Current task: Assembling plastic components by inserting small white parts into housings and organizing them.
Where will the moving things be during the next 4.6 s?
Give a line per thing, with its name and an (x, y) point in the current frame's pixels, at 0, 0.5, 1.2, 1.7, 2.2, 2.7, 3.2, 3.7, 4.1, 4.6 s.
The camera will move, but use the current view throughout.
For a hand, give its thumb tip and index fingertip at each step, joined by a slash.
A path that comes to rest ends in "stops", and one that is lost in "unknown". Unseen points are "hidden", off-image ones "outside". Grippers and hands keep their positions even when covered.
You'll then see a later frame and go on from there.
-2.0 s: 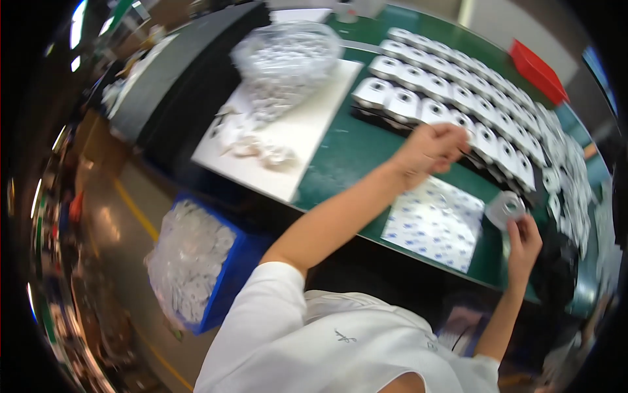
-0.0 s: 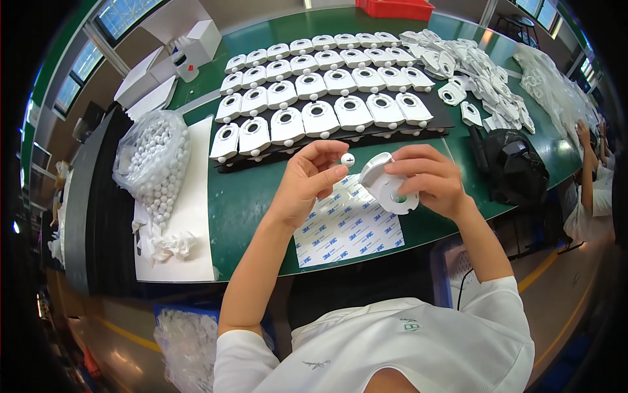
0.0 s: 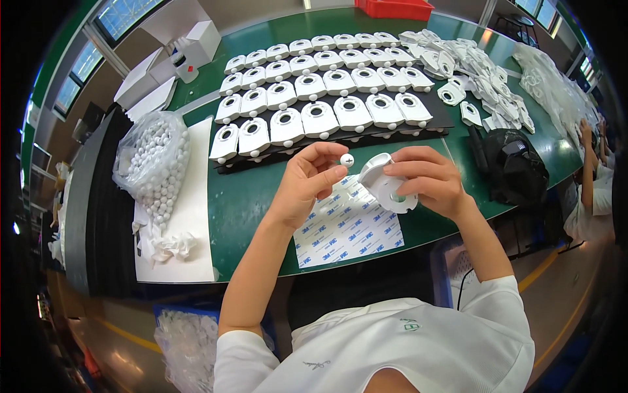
white plastic housing: (388, 184) (396, 148) (385, 161) (443, 97) (430, 108) (429, 107) (429, 106) (433, 106) stops
small white ball: (346, 160) (354, 163) (361, 192) (451, 115) (442, 123) (441, 122) hidden hidden hidden hidden
left hand: (346, 169)/(347, 151) (352, 168)/(353, 158) (363, 198)/(349, 188) (313, 138)/(335, 160) unknown
right hand: (400, 190)/(408, 187) (391, 155)/(390, 146) (386, 173)/(379, 154) (455, 91)/(452, 86) (442, 102)/(439, 100) (445, 93)/(443, 101) (451, 85)/(438, 87) (455, 87)/(440, 88) (449, 83)/(437, 85) (455, 85)/(442, 83)

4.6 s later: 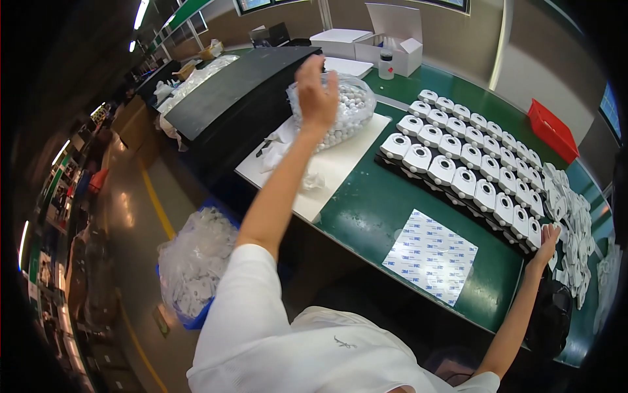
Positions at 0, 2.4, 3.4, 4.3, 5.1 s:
black foam sheet: (235, 86) (483, 168) (479, 165) stops
white plastic housing: (554, 258) (554, 258) (554, 258) hidden (527, 254)
left hand: (333, 75)/(322, 60) (413, 137)/(409, 118) (372, 120)/(388, 124) (362, 124)/(371, 124) (351, 88)/(346, 80)
right hand: (557, 231)/(550, 224) (561, 231)/(558, 228) (563, 228)/(547, 220) (544, 253)/(552, 248) (539, 273)/(544, 256)

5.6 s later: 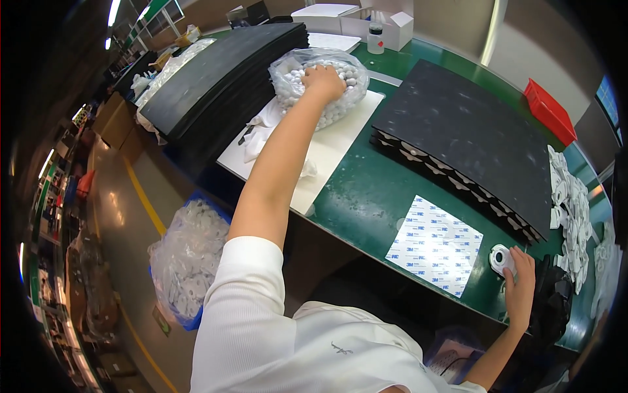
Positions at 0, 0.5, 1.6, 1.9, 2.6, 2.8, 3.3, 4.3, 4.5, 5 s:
white plastic housing: (502, 260) (517, 260) (509, 251) (499, 248) (465, 234) (462, 236) (498, 236) (517, 205) (508, 205) (507, 206)
handful of small white balls: hidden hidden (459, 202) (451, 190) (452, 194) (451, 195) (451, 198) (458, 198) stops
small white ball: hidden hidden (493, 194) (483, 178) (483, 182) (485, 181) (487, 187) (491, 198) (491, 202) (491, 205)
left hand: (344, 85)/(326, 70) (331, 57)/(316, 56) (477, 188)/(480, 186) (468, 165)/(466, 177) (470, 178)/(472, 174) (470, 175)/(473, 176) (471, 184)/(476, 178) (478, 202)/(480, 193) (478, 205)/(479, 197) (477, 211)/(477, 203)
right hand: (512, 270)/(515, 251) (520, 272)/(526, 263) (508, 260)/(509, 254) (502, 259)/(504, 249) (471, 241)/(471, 235) (468, 244)/(469, 238) (494, 240)/(494, 228) (511, 213)/(512, 200) (501, 212)/(502, 198) (501, 214)/(501, 201)

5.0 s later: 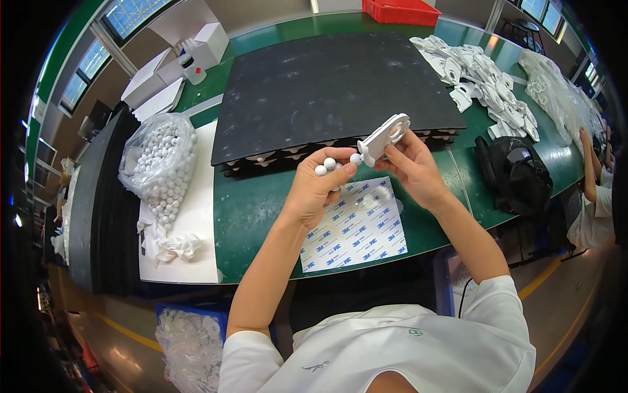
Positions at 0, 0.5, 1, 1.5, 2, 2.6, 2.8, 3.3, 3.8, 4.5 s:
white plastic housing: (383, 139) (363, 132) (233, 107) stops
white plastic housing: (460, 98) (460, 98) (460, 98) (460, 98) (461, 103) (393, 174) (361, 193) (360, 197) (388, 178) (403, 158)
handful of small white balls: (329, 171) (324, 167) (329, 175) (329, 176) (332, 179) (322, 172) (325, 173) (325, 174) (326, 178) (336, 186)
small white ball: (356, 158) (280, 134) (231, 122) stops
small white ball: hidden hidden hidden hidden hidden (331, 145) (334, 143) (336, 142) (347, 148) (362, 164)
left hand: (356, 166)/(352, 157) (357, 164)/(342, 168) (320, 140)/(340, 153) (326, 154)/(341, 147) (329, 143)/(344, 154) (325, 144)/(333, 132) (331, 145)/(335, 137) (330, 145)/(337, 139) (342, 151)/(345, 140) (362, 166)/(363, 161)
right hand: (388, 147)/(380, 132) (376, 144)/(366, 125) (239, 98)/(243, 100) (302, 63)/(299, 56) (467, 116)/(452, 98) (408, 180)/(401, 172) (374, 198)/(370, 190) (374, 199)/(372, 192) (385, 183)/(380, 172) (404, 164)/(396, 153)

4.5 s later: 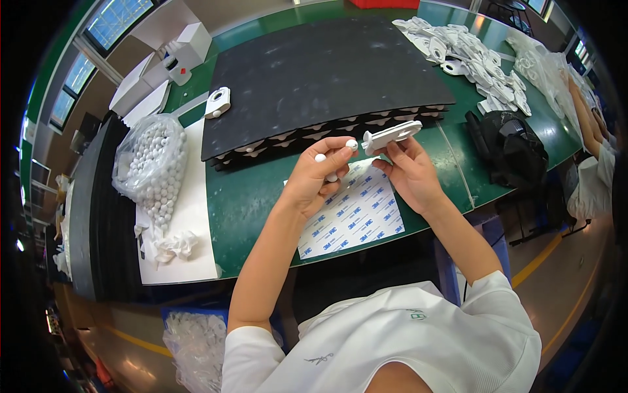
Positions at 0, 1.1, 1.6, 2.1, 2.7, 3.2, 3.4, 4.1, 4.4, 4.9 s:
black foam sheet: (84, 201) (84, 201) (84, 201) (84, 201) (84, 201) (84, 201) (86, 219) (61, 199) (73, 205) (82, 217)
white plastic housing: (218, 102) (218, 102) (211, 105) (214, 202) (229, 229) (229, 165) (231, 144) (238, 88) (241, 86) (242, 85)
white plastic housing: (392, 136) (259, 78) (239, 87) (221, 96) stops
handful of small white balls: (327, 169) (297, 178) (186, 246) (205, 229) hidden hidden hidden hidden hidden hidden
small white ball: (351, 145) (273, 93) (248, 98) (222, 105) stops
left hand: (351, 147)/(353, 142) (292, 128)/(304, 146) (160, 224)/(176, 221) (186, 195)/(206, 192) (210, 213)/(218, 215) (102, 289)/(91, 286) (103, 296)/(94, 294) (49, 281)/(49, 278) (64, 283)/(62, 280) (97, 295)/(92, 289)
right hand: (395, 142)/(385, 132) (266, 70)/(268, 63) (222, 114)/(217, 97) (261, 186)/(241, 196) (284, 201)/(260, 214) (226, 98)/(219, 91) (231, 100)/(227, 93) (238, 89)/(231, 80) (248, 87)/(240, 77) (258, 92)/(251, 79)

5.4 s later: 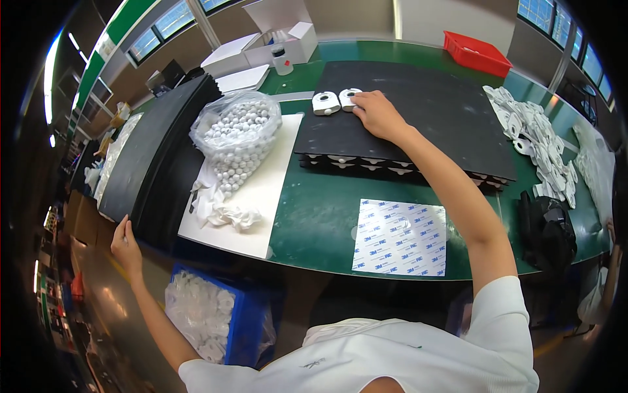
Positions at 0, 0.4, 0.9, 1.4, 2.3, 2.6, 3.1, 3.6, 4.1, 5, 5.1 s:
white plastic housing: hidden hidden hidden hidden hidden hidden (538, 151) (486, 205) (448, 206) (416, 220) (410, 224)
handful of small white balls: hidden hidden (331, 168) (392, 177) (389, 180) (397, 182) (398, 179) (399, 179) (388, 177) (388, 183) (388, 183)
left hand: (126, 222)/(125, 216) (142, 202)/(137, 190) (340, 136)/(350, 143) (396, 156)/(410, 157) (396, 154)/(407, 161) (411, 159)/(420, 151) (411, 152)/(416, 151) (412, 155)/(417, 148) (402, 152)/(406, 148) (403, 155)/(410, 151) (403, 155)/(410, 152)
right hand: (356, 110)/(353, 102) (336, 105)/(333, 95) (329, 102)/(334, 104) (523, 137)/(525, 129) (535, 159)/(542, 155) (536, 185)/(533, 165) (551, 162)/(553, 151) (497, 214)/(501, 196) (457, 214)/(455, 207) (427, 223)/(426, 217) (425, 224)/(423, 217)

